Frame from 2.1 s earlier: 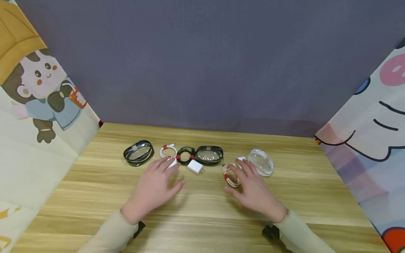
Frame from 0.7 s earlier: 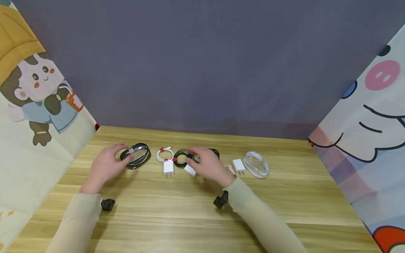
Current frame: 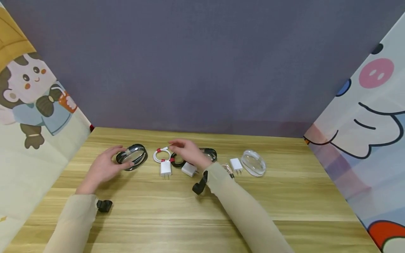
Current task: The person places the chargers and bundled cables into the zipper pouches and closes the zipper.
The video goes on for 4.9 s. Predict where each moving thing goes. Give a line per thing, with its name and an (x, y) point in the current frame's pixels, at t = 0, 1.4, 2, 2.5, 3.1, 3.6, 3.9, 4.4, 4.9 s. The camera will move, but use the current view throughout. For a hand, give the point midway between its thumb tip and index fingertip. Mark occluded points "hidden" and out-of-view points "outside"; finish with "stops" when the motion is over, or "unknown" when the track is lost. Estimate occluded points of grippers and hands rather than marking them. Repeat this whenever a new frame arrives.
black zipper pouch with clear window: (132, 157) (133, 157) (133, 159) (134, 159) (135, 162) (136, 163) (136, 164) (138, 166) (139, 168)
coiled white cable with red ties: (162, 155) (162, 155) (164, 153) (162, 154) (159, 158) (157, 160) (152, 162) (146, 165) (143, 169)
left hand: (129, 157) (128, 159) (131, 162) (134, 163) (134, 168) stops
right hand: (169, 146) (169, 151) (170, 147) (169, 148) (165, 153) (162, 156) (157, 157) (151, 160) (147, 163)

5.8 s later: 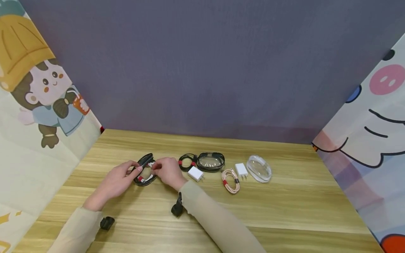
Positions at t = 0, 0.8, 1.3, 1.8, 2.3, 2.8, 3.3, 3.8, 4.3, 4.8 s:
white charger: (171, 172) (171, 172) (171, 172) (171, 172) (174, 170) (174, 166) (163, 169) (155, 173) stops
right hand: (151, 172) (156, 168) (168, 161) (171, 169) (173, 170) (173, 167) (161, 172) (153, 174) (151, 174) (157, 168)

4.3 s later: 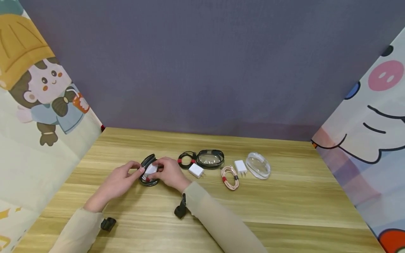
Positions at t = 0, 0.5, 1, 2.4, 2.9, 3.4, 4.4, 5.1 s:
black zipper pouch with clear window: (149, 171) (150, 171) (151, 171) (163, 180) (173, 186) (187, 192) (203, 196) (204, 196)
white charger: (151, 171) (152, 171) (152, 172) (163, 180) (173, 186) (187, 192) (202, 196) (202, 196)
left hand: (143, 168) (143, 169) (147, 171) (161, 190) (171, 195) (184, 202) (200, 204) (200, 202)
right hand: (150, 172) (156, 166) (165, 162) (181, 171) (197, 179) (212, 185) (215, 190) (216, 189)

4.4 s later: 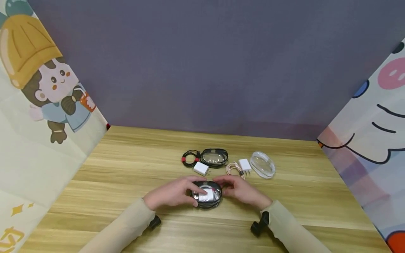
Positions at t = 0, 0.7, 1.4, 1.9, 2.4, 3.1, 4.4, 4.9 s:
white charger: (206, 195) (206, 195) (211, 189) stops
left hand: (204, 202) (204, 200) (209, 195) (211, 199) stops
right hand: (218, 188) (219, 188) (224, 182) (224, 181) (226, 182) (229, 185) (233, 192) (233, 194)

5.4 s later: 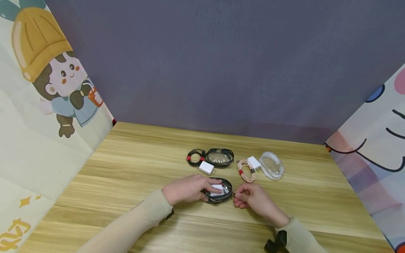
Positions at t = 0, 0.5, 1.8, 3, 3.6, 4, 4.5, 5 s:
right hand: (237, 198) (237, 200) (233, 205) (227, 208) (232, 202) (234, 195) stops

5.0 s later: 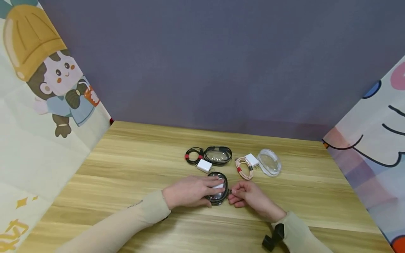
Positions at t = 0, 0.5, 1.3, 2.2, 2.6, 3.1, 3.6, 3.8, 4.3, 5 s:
right hand: (233, 195) (233, 198) (231, 202) (226, 208) (221, 211) (224, 206) (228, 202) (229, 202) (229, 207) (227, 208)

